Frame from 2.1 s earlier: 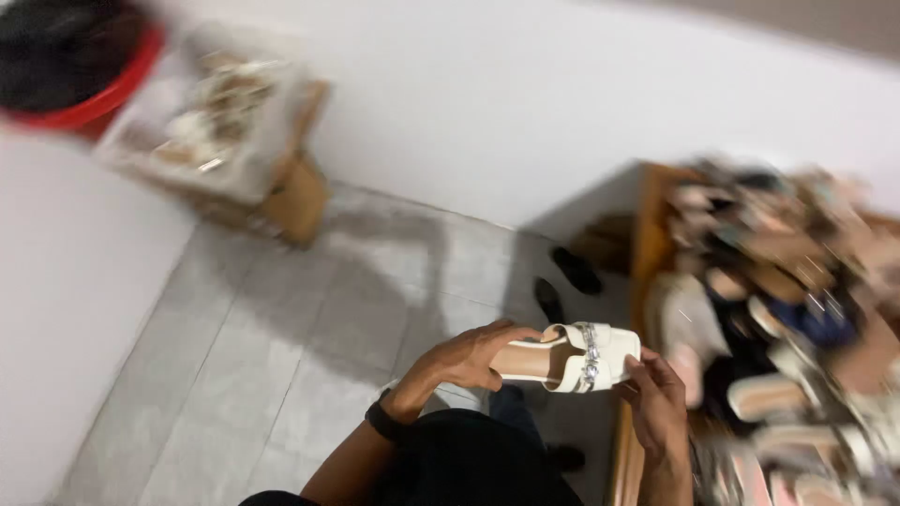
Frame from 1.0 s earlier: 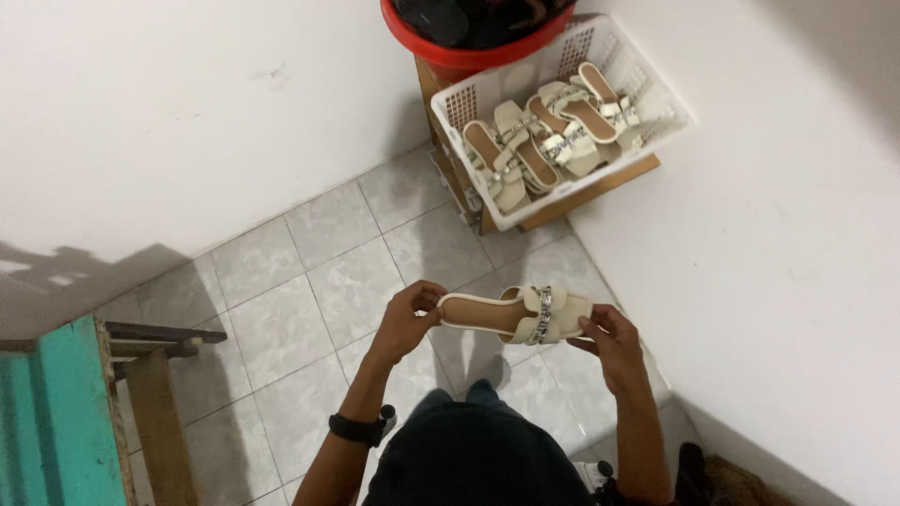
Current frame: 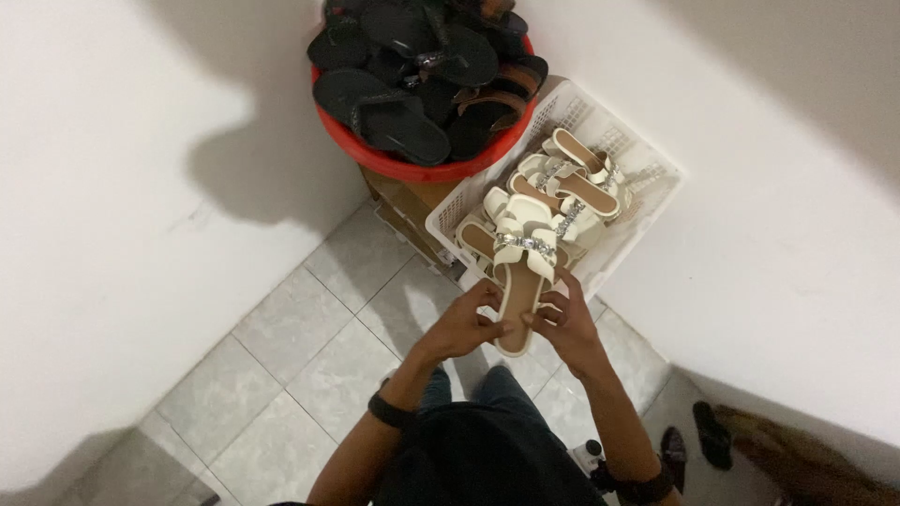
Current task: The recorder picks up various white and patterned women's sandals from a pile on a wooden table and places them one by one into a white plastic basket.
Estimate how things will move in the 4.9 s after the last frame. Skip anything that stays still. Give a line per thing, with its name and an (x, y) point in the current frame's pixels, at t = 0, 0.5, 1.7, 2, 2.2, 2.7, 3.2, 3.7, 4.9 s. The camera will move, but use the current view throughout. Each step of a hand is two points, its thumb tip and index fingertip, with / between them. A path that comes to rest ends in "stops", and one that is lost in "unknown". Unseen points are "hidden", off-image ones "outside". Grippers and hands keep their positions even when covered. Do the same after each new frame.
white sandal with silver chain: (522, 274) (538, 252) (510, 259) (503, 265) (502, 258) (478, 288) stops
left hand: (513, 325)/(503, 296) (488, 246)/(479, 206) (479, 242)/(503, 233) (474, 254)/(497, 237) (476, 240)/(495, 229) (506, 277)/(526, 272) outside outside outside
right hand: (526, 318)/(552, 267) (564, 284)/(570, 254) (539, 277)/(544, 258) (522, 289)/(528, 273) (508, 286)/(517, 270) (581, 367)/(601, 360) outside outside outside

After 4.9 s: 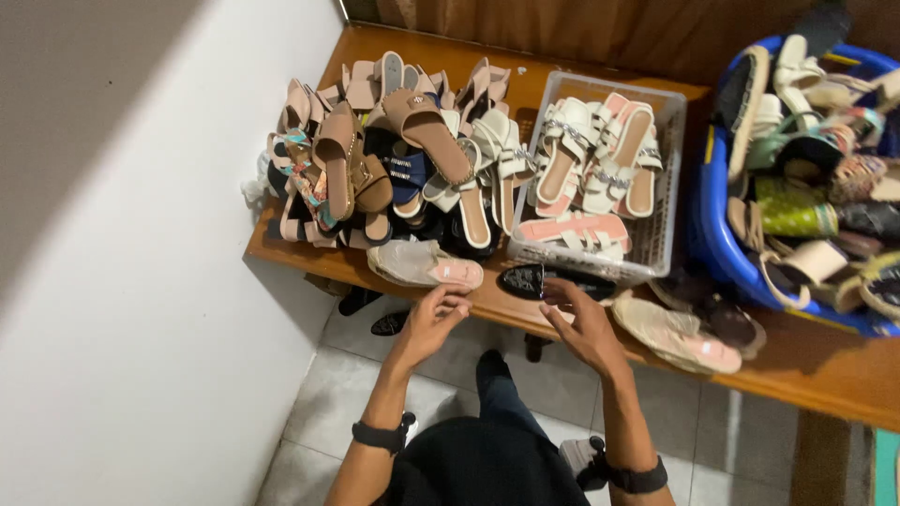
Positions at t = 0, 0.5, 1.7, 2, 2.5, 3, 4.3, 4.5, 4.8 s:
white sandal with silver chain: (562, 157) (562, 157) (493, 182) (479, 221) (427, 439) outside outside outside outside
left hand: (464, 306)/(467, 291) (476, 211)/(472, 197) (473, 196)/(469, 188) (465, 248)/(454, 240) (416, 499)/(396, 484) outside outside outside outside
right hand: (543, 306)/(547, 282) (521, 184)/(524, 169) (506, 170)/(516, 135) (492, 217)/(491, 171) (451, 467)/(405, 433) outside outside outside outside

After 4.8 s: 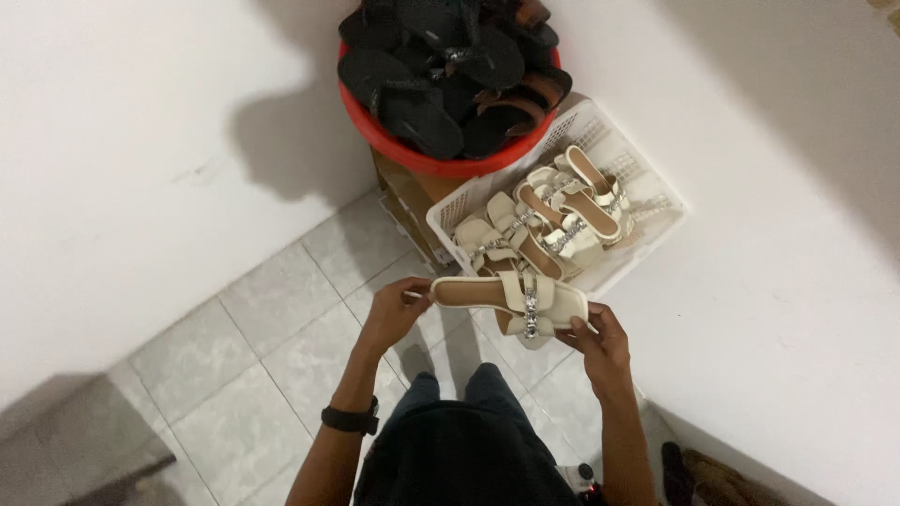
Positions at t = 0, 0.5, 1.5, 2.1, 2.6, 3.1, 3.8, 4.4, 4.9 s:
white sandal with silver chain: (487, 253) (487, 253) (487, 253) (481, 259) (485, 248) (492, 244) (488, 315) stops
white sandal with silver chain: (510, 302) (534, 251) (515, 232) (500, 229) stops
left hand: (431, 295)/(430, 285) (482, 220)/(475, 209) (497, 213)/(489, 204) (483, 243)/(498, 232) (483, 234)/(484, 219) (487, 243)/(485, 232) (652, 366)/(649, 362) outside outside
right hand: (575, 318)/(572, 308) (588, 277)/(599, 266) (533, 268)/(553, 261) (507, 260)/(518, 234) (508, 257)/(526, 235) (499, 261)/(509, 240) (696, 477)/(702, 469) outside outside

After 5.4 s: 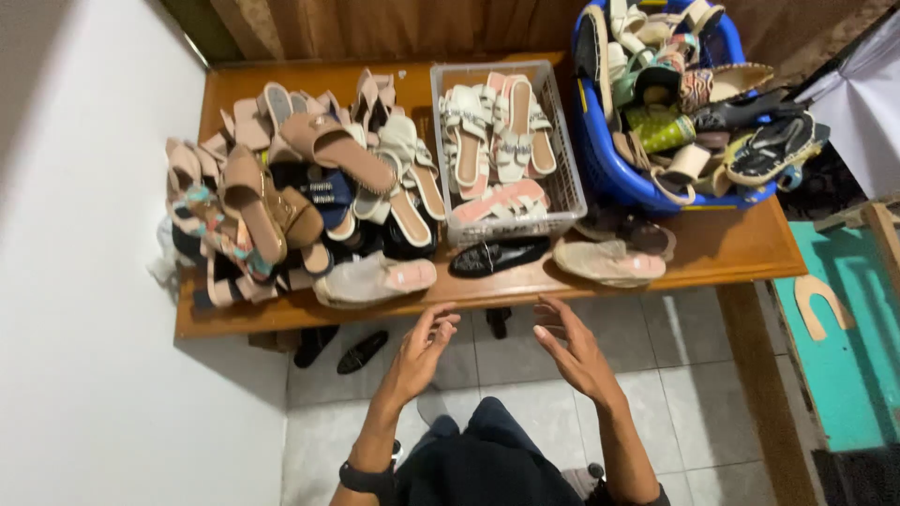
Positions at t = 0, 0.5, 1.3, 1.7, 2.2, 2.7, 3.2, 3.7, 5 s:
white sandal with silver chain: (516, 126) (516, 126) (480, 144) (482, 140) (466, 187) (393, 422) outside outside outside
left hand: (448, 322)/(452, 303) (452, 230)/(456, 223) (451, 182)/(445, 184) (455, 179)/(435, 169) (426, 213)/(423, 208) outside outside outside outside
right hand: (538, 329)/(541, 296) (511, 229)/(518, 209) (478, 165)/(476, 144) (472, 132)/(469, 134) (473, 163)/(472, 156) (400, 368)/(389, 357) outside outside outside

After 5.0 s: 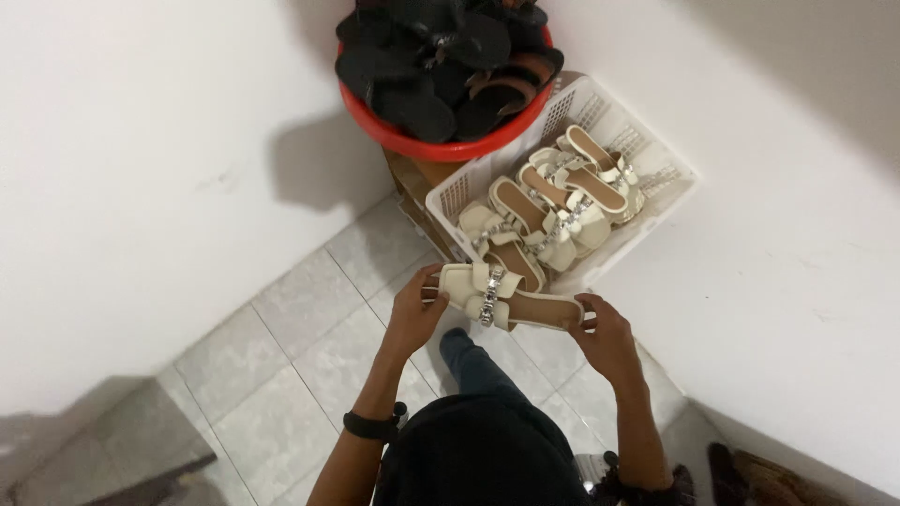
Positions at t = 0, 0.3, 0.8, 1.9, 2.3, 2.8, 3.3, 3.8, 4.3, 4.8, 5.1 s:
white sandal with silver chain: (510, 301) (514, 239) (536, 205) (507, 206) (500, 224) (501, 221) (503, 232) (504, 237) (512, 228) (512, 228) hidden
left hand: (446, 292)/(443, 264) (455, 224)/(450, 197) (494, 166)/(496, 147) (492, 175)/(502, 155) (479, 210)/(494, 188) (475, 215)/(494, 189) (473, 232)/(485, 217) (485, 240)/(488, 221) (544, 218)/(562, 209) outside outside
right hand: (567, 319)/(578, 296) (572, 261)/(583, 236) (591, 223)/(606, 205) (548, 229)/(546, 208) (538, 236)/(532, 220) (516, 238)/(526, 226) (508, 263)/(516, 247) (511, 262)/(525, 245) (563, 268)/(598, 268) outside outside

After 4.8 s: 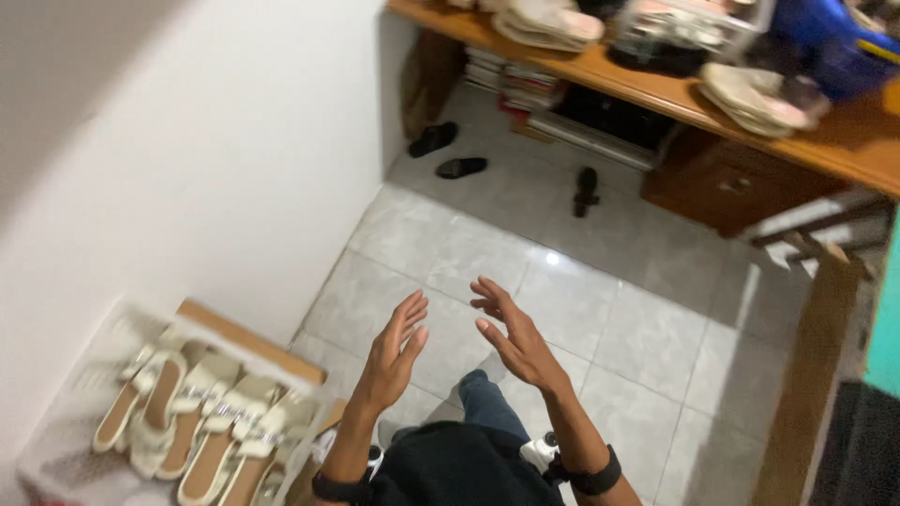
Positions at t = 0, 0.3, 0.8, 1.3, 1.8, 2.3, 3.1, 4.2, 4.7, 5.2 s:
white sandal with silver chain: hidden hidden outside outside outside outside outside outside (558, 142) (536, 332)
left hand: (425, 327)/(417, 291) (576, 239)/(573, 209) (645, 142)/(645, 125) (638, 9)/(635, 0) outside outside outside outside (558, 161)/(543, 167) (547, 380)/(532, 380)
right hand: (476, 322)/(480, 278) (627, 251)/(634, 217) (696, 171)/(703, 150) (693, 37)/(704, 18) outside outside outside (642, 3)/(626, 0) (589, 125)/(572, 131) (537, 269)/(523, 282)

